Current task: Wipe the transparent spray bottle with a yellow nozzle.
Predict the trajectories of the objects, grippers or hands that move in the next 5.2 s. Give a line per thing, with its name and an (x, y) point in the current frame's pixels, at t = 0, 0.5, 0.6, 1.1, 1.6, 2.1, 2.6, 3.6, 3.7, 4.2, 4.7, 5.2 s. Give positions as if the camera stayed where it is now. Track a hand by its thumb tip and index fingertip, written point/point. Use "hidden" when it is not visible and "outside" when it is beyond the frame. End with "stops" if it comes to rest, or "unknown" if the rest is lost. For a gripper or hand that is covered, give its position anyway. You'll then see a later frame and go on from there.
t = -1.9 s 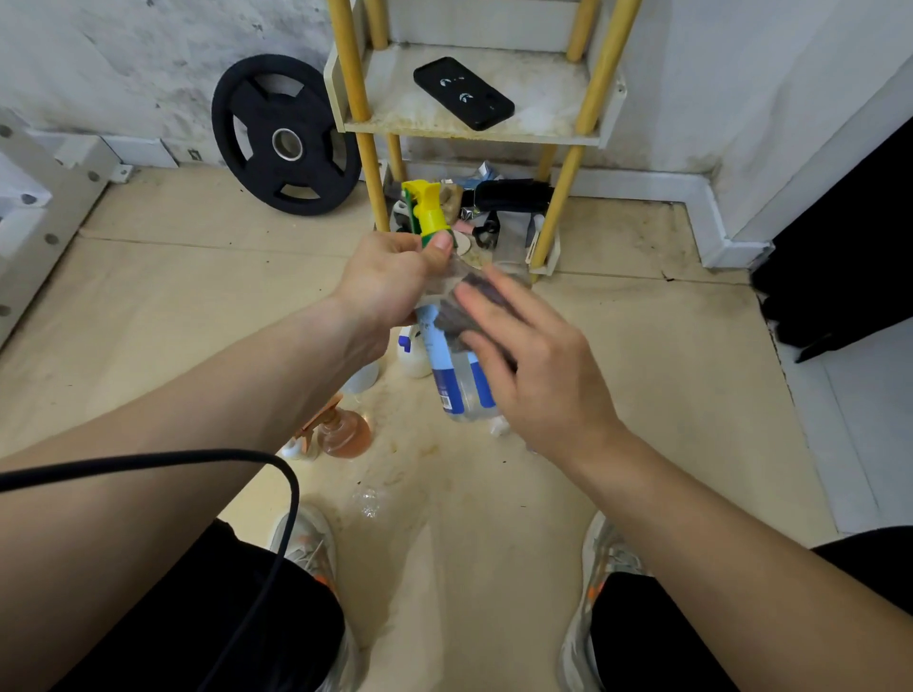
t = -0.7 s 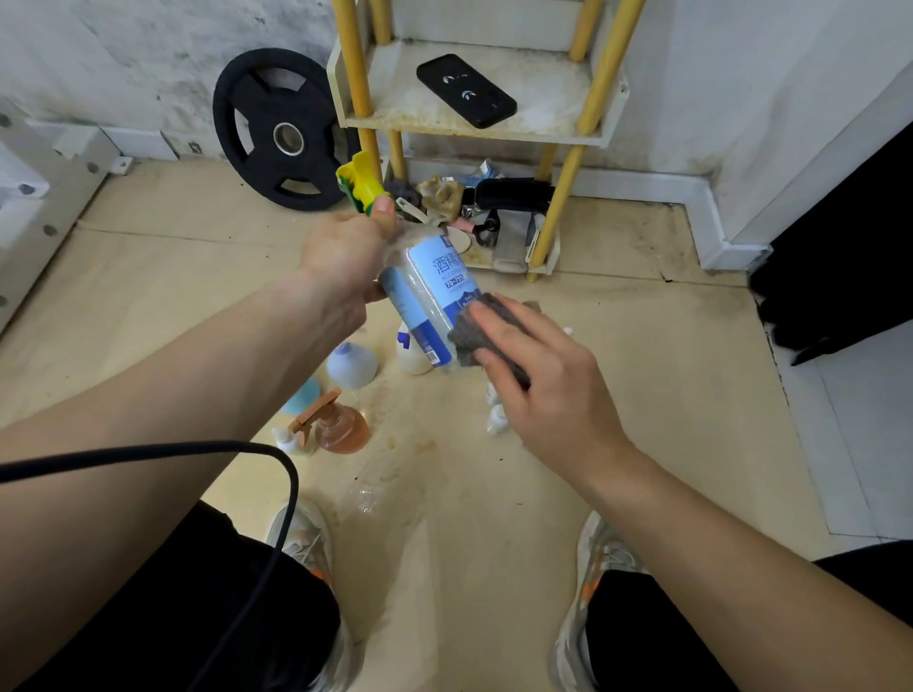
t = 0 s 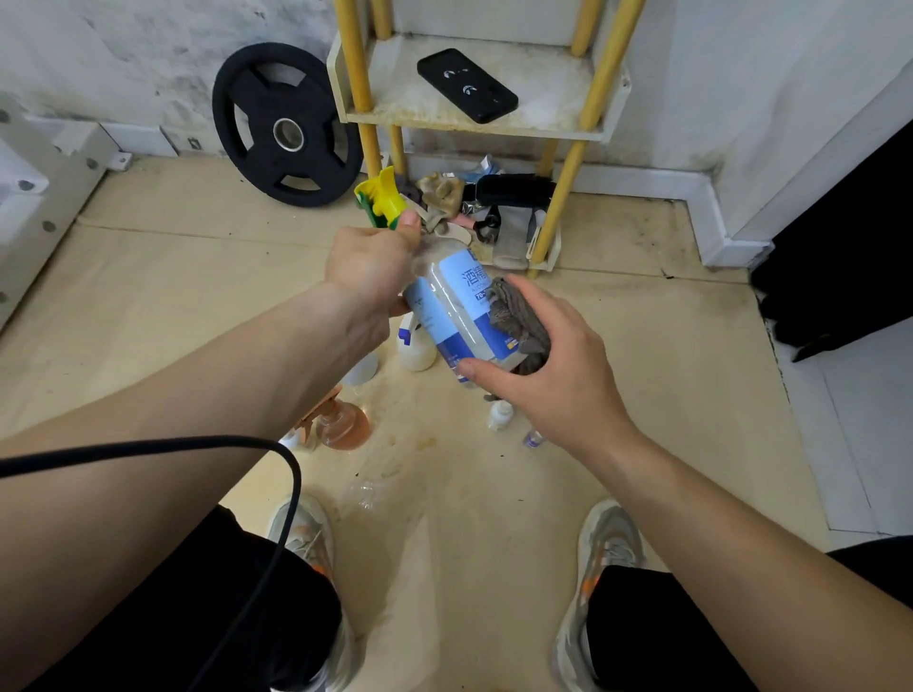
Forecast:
transparent spray bottle with yellow nozzle: (448, 293) (464, 278) (462, 279) (442, 283) (470, 323) (459, 321) (442, 298) (449, 266) (448, 270) (450, 289) (469, 302) (444, 288)
gray cloth: (519, 325) (539, 320) (539, 321) (509, 309) (489, 292) (475, 310) (508, 328) (519, 308) (505, 295) (471, 306) (516, 289) (497, 326)
left hand: (416, 212)/(421, 240) (430, 189)/(449, 204) (429, 192)/(452, 206) (418, 201)/(451, 225) (451, 237)/(475, 262) (436, 238)/(455, 264) (410, 223)/(422, 247) (437, 200)/(450, 215) (443, 207)/(451, 221) (455, 225)/(459, 241) (455, 235)/(451, 258) (425, 229)/(414, 244)
right hand: (467, 363)/(500, 284) (486, 342)/(505, 283) (491, 342)/(500, 290) (477, 337)/(497, 257) (497, 290)/(488, 243) (480, 326)/(467, 284) (471, 355)/(493, 289) (487, 312)/(493, 260) (501, 294)/(502, 242) (470, 335)/(453, 289) (509, 298)/(509, 255) (456, 375)/(478, 287)

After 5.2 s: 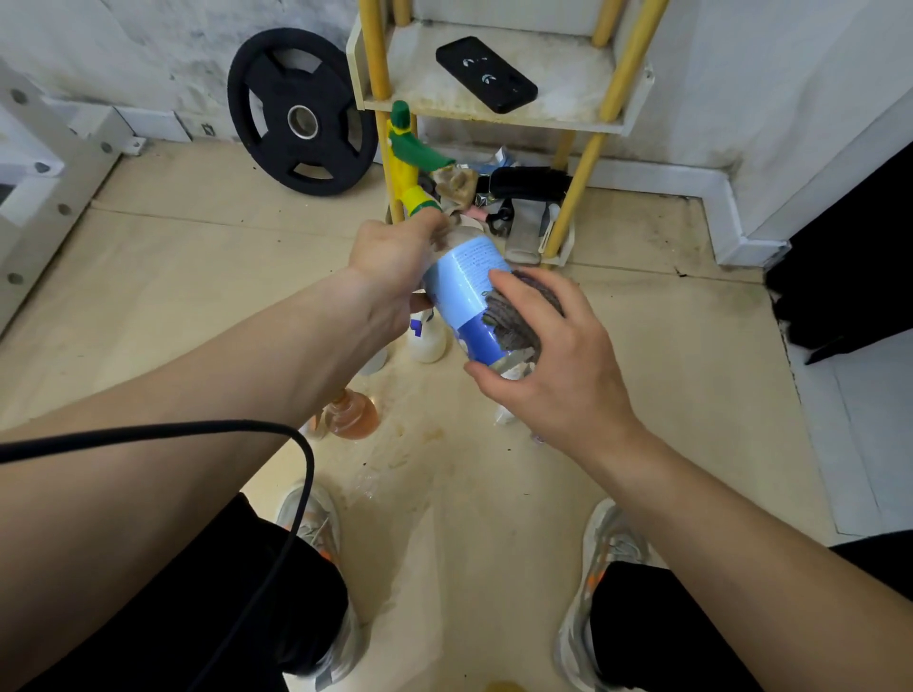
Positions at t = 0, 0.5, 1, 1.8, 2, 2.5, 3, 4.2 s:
transparent spray bottle with yellow nozzle: (462, 278) (475, 252) (492, 296) (471, 278) (479, 283) (513, 254) (490, 246) (479, 271)
gray cloth: (516, 317) (553, 311) (523, 263) (536, 310) (532, 308) (576, 294) (565, 300) (500, 283)
left hand: (445, 217)/(434, 232) (450, 187)/(479, 210) (488, 220)/(502, 234) (453, 207)/(463, 229) (460, 215)/(475, 236) (463, 194)/(485, 209) (452, 174)/(473, 179) (469, 195)/(450, 257)
right hand: (473, 365)/(498, 277) (490, 327)/(522, 257) (531, 263)/(531, 208) (517, 309)/(526, 263) (478, 370)/(518, 267) (505, 327)/(552, 256) (499, 325)/(529, 256) (489, 326)/(475, 276)

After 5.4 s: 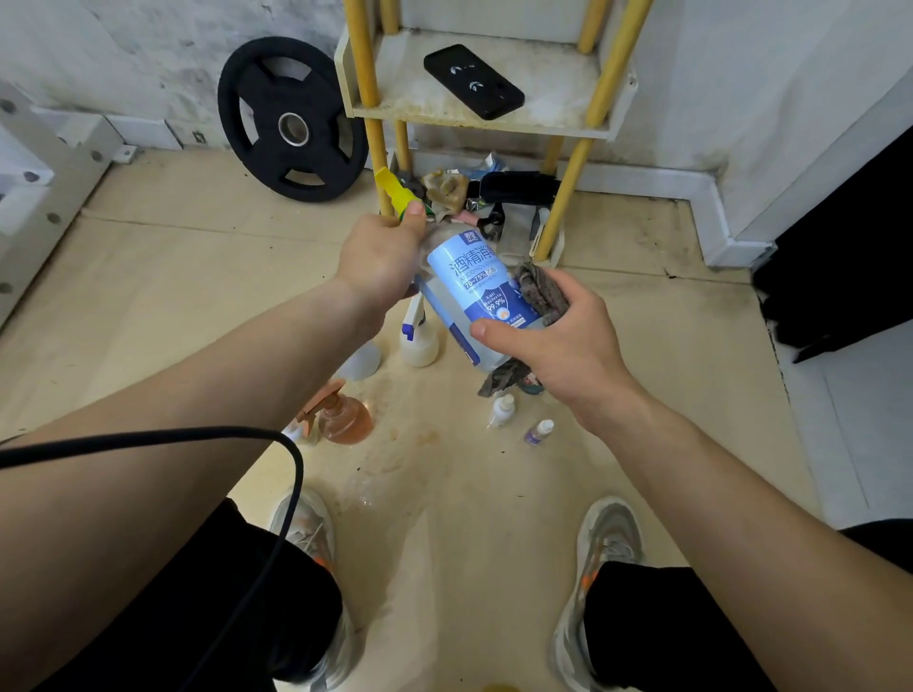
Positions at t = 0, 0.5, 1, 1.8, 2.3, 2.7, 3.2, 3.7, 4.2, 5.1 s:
transparent spray bottle with yellow nozzle: (465, 281) (488, 291) (477, 296) (487, 307) (478, 302) (487, 300) (485, 300) (484, 322) (482, 308) (477, 303)
gray cloth: (536, 302) (550, 299) (524, 270) (546, 266) (539, 283) (555, 267) (545, 278) (545, 292) (542, 289) (529, 286)
left hand: (419, 199)/(434, 249) (482, 348)/(513, 259) (512, 333)/(490, 273) (519, 347)/(505, 267) (522, 342)/(492, 269) (527, 341)/(506, 262) (527, 333)/(502, 262) (505, 368)/(512, 283) (504, 355)/(500, 271) (522, 337)/(502, 258)
right hand: (472, 328)/(508, 287) (485, 313)/(517, 285) (510, 282)/(541, 218) (545, 261)/(542, 221) (539, 280)/(525, 251) (555, 262)/(535, 239) (548, 271)/(542, 234) (544, 279)/(525, 255) (541, 281)/(530, 257) (527, 289)/(523, 252)

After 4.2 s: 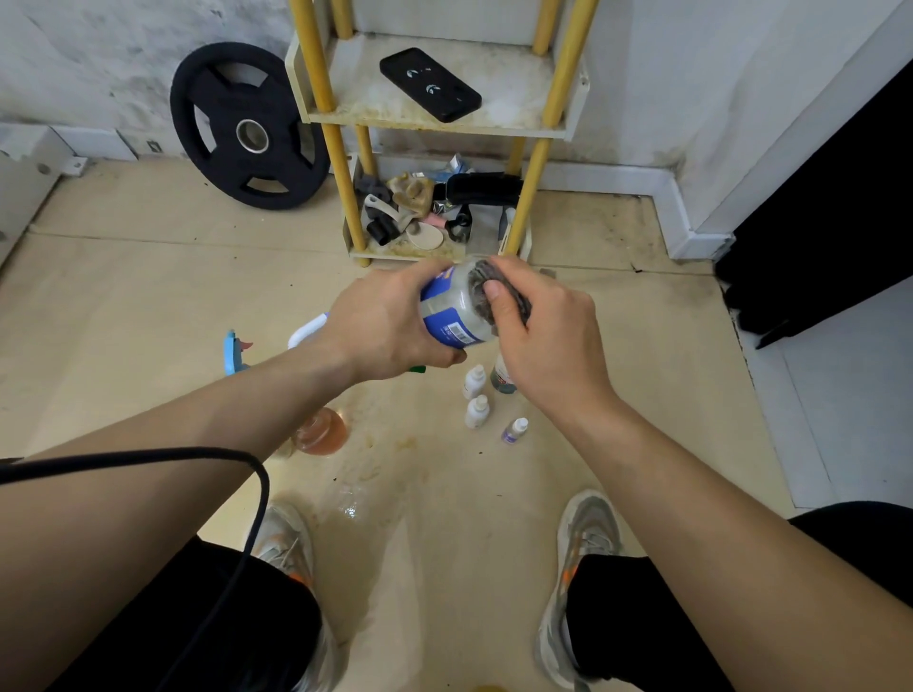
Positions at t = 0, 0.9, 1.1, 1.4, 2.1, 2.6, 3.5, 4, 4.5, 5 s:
transparent spray bottle with yellow nozzle: (442, 311) (435, 307) (448, 305) (448, 299) (398, 271) (448, 335) (454, 357) (403, 377) (430, 369) (442, 368)
gray cloth: (499, 290) (485, 287) (498, 278) (525, 324) (514, 287) (531, 296) (559, 290) (485, 434) (464, 448) (458, 446)
left hand: (466, 357)/(459, 273) (481, 339)/(459, 261) (491, 332)/(464, 265) (473, 264)/(448, 262) (371, 206)/(391, 257) (439, 296)/(405, 263) (458, 319)/(446, 317) (402, 348)/(394, 352) (431, 352)/(423, 350) (446, 356)/(437, 345)
right hand: (497, 282)/(486, 259) (482, 291)/(478, 254) (507, 269)/(497, 234) (555, 273)/(533, 301) (533, 267)/(512, 291) (514, 285)/(525, 302) (551, 264)/(554, 270) (493, 404)/(487, 408) (463, 437)/(455, 438) (463, 439)/(452, 436)

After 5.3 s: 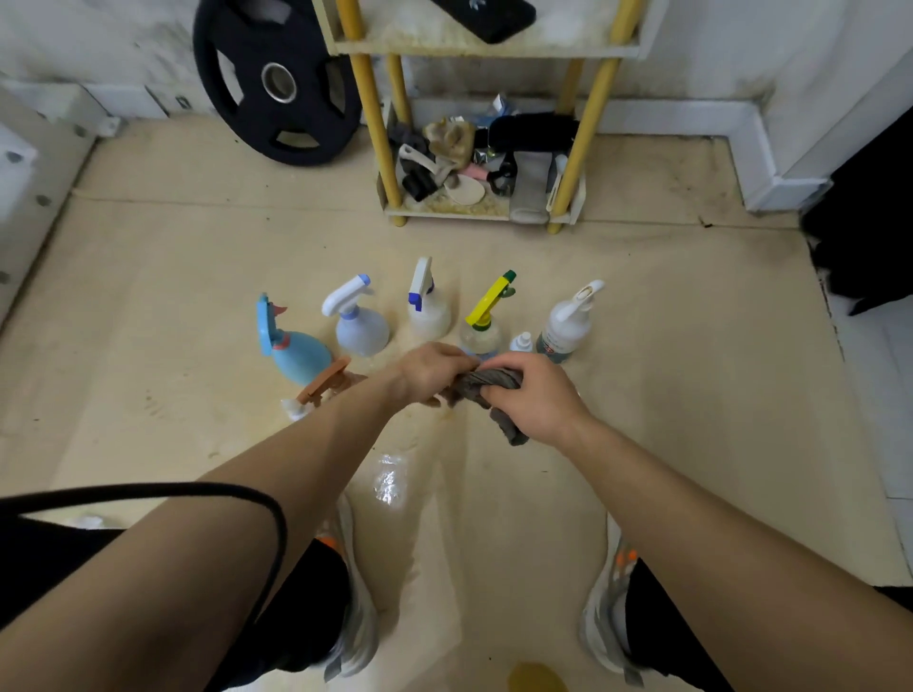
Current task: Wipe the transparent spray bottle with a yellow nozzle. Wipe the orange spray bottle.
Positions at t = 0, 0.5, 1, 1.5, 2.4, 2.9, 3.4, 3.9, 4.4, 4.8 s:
gray cloth: (491, 392) (408, 393) (414, 403) (428, 406) (612, 232) (636, 155) (599, 120) (658, 243) (610, 272) (612, 274)
orange spray bottle: (332, 382) (332, 382) (339, 396) (347, 398) (426, 208) (488, 204) (507, 242) (507, 164) (503, 151) (509, 119)
left hand: (470, 360)/(474, 373) (387, 397)/(395, 385) (319, 385)/(302, 384) (314, 388)/(312, 393) (377, 38)/(343, 66) (487, 44)/(476, 61) (559, 138)/(532, 131) outside outside (490, 27)/outside
right hand: (489, 388)/(474, 376) (404, 386)/(393, 376) (398, 379)/(407, 386) (409, 381)/(418, 389) (664, 110)/(593, 183) (673, 95)/(632, 100) (602, 121)/(570, 55) (676, 204)/(655, 220) (627, 247)/(593, 252) (625, 239)/(592, 247)

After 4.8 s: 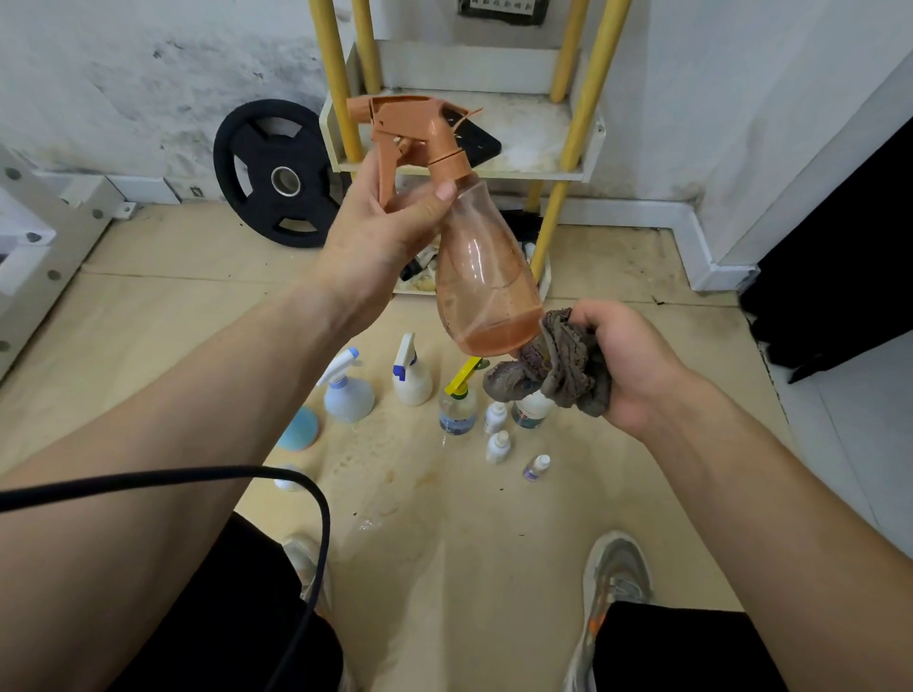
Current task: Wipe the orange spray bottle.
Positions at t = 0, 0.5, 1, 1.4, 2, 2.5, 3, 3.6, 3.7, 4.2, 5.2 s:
gray cloth: (556, 364) (552, 373) (560, 281) (507, 323) (543, 320) (543, 286) (558, 335) (560, 350) (559, 353) (553, 342) (520, 299)
orange spray bottle: (476, 243) (455, 243) (474, 268) (459, 267) (459, 276) (493, 312) (468, 290) (484, 261) (481, 264) (477, 261) (492, 289)
left hand: (457, 199)/(438, 159) (427, 168)/(443, 170) (464, 197)/(475, 197) (451, 193)/(453, 204) (445, 196)/(444, 203) (496, 235)/(491, 238) (455, 215)/(445, 224) (464, 242)/(480, 215) (465, 245)/(483, 223) (463, 247)/(478, 226) (485, 248)/(491, 236)
right hand: (564, 338)/(540, 343) (562, 347)/(547, 368) (556, 266)/(566, 234) (498, 343)/(505, 291) (528, 323)/(522, 289) (525, 284)/(527, 255) (520, 337)/(536, 312) (536, 316)/(521, 319) (535, 318)/(521, 321) (527, 319)/(515, 317) (516, 307)/(525, 252)

